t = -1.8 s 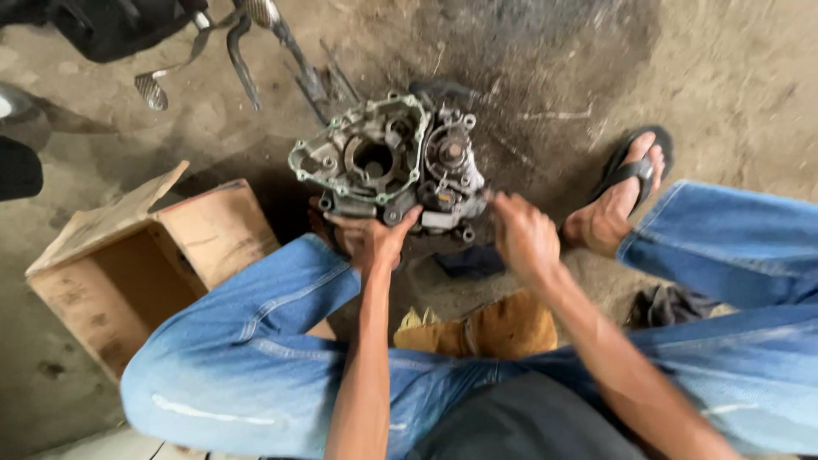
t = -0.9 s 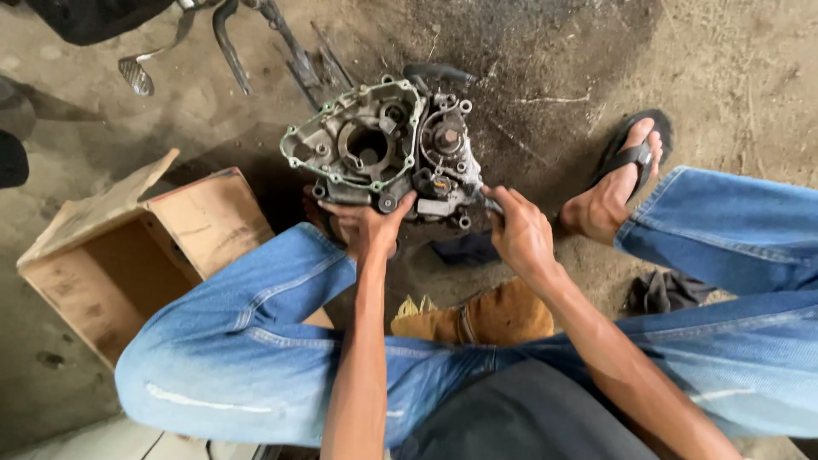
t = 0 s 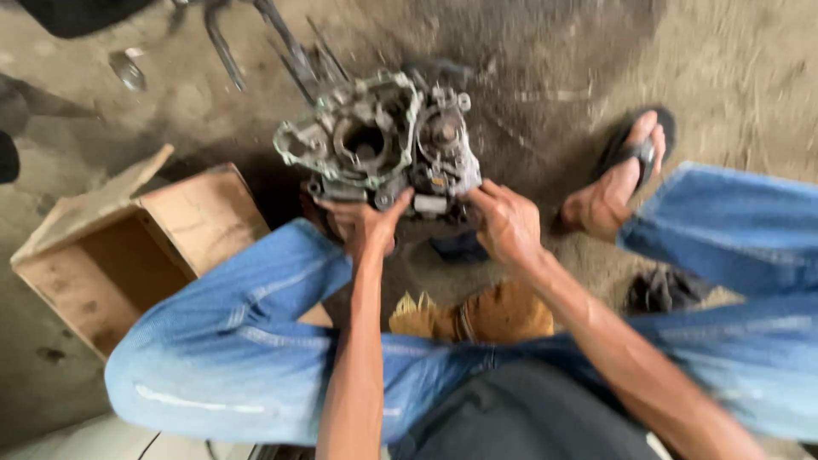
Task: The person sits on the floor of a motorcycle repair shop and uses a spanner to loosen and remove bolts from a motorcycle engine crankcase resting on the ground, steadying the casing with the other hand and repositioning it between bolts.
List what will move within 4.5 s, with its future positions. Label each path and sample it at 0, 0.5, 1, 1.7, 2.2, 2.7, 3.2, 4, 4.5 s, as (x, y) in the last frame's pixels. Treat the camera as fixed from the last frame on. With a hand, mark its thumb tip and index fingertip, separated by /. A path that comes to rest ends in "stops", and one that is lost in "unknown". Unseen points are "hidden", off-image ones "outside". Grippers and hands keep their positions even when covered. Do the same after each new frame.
grey metal engine crankcase: (382, 144) (382, 148) (380, 150) (383, 149) (379, 152) (388, 151) (383, 163) (388, 143) (388, 149)
small metal spanner: (470, 207) (470, 211) (464, 206) (473, 220) (479, 240) (480, 239) (497, 250) (493, 215) (483, 220)
left hand: (408, 194)/(316, 204) (407, 198)/(316, 209) (406, 200)/(382, 199) (409, 196)/(316, 209) (405, 200)/(386, 208) (413, 197)/(322, 211) (411, 209)/(383, 201) (414, 195)/(330, 204) (413, 196)/(321, 205)
right hand: (485, 228)/(466, 201) (480, 229)/(463, 202) (477, 220)/(461, 200) (472, 228)/(465, 204) (474, 247)/(470, 229) (482, 251)/(475, 222) (489, 261)/(480, 243) (484, 228)/(491, 208) (477, 228)/(478, 210)

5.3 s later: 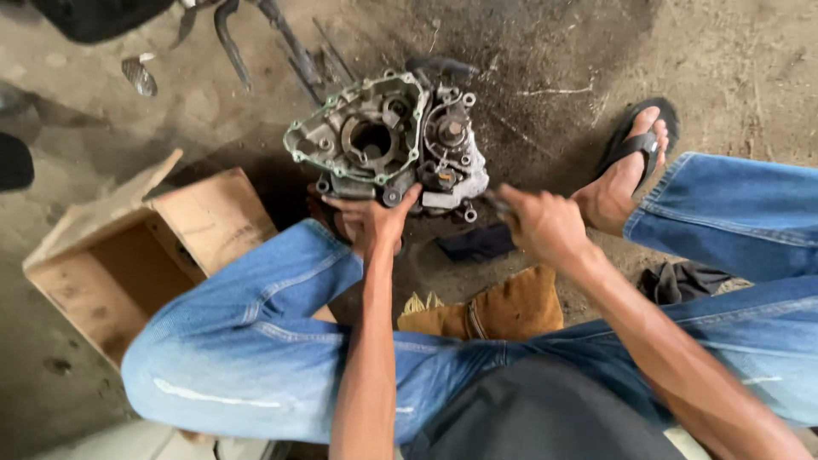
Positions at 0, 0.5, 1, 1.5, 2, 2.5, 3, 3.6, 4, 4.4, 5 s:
small metal spanner: (498, 204) (500, 199) (478, 208) (470, 217) (478, 186) (470, 176) (504, 166) (502, 169) (492, 173) (496, 186) (519, 138)
left hand: (417, 189)/(320, 202) (424, 187)/(327, 200) (420, 197)/(338, 204) (418, 189)/(318, 180) (413, 192)/(318, 183) (409, 191)/(311, 186) (410, 193)/(312, 187) (411, 193)/(318, 188) (413, 190)/(317, 184) (416, 191)/(320, 185) (410, 191)/(354, 180)
right hand: (506, 216)/(494, 199) (496, 214)/(489, 197) (483, 210)/(475, 202) (481, 228)/(480, 209) (497, 203)/(479, 176) (490, 180)/(478, 166) (518, 186)/(503, 162) (511, 172)/(505, 162) (507, 175)/(491, 168) (507, 189)/(502, 167) (537, 160)/(523, 148)

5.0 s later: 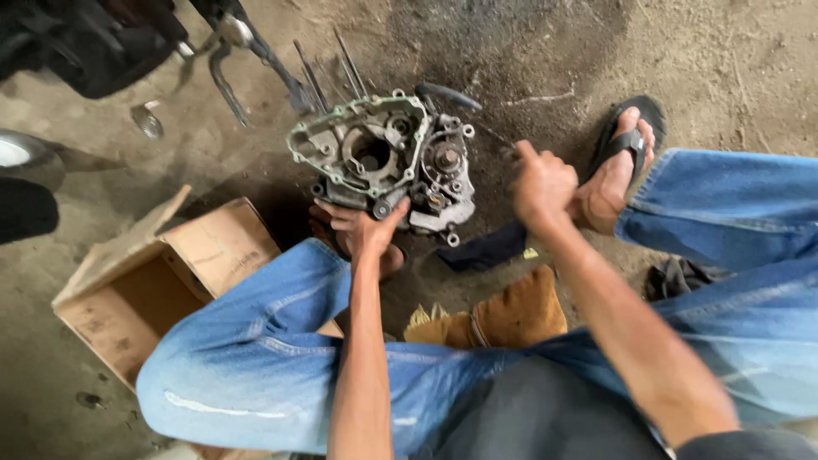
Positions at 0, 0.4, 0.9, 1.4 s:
small metal spanner: (509, 149) (480, 183) (490, 192) (484, 191)
left hand: (408, 207)/(355, 199) (408, 198)/(332, 205) (414, 206)/(326, 205) (407, 204)/(388, 205)
right hand: (529, 170)/(514, 159) (490, 211)/(481, 187) (494, 199)/(492, 187) (484, 197)/(492, 182)

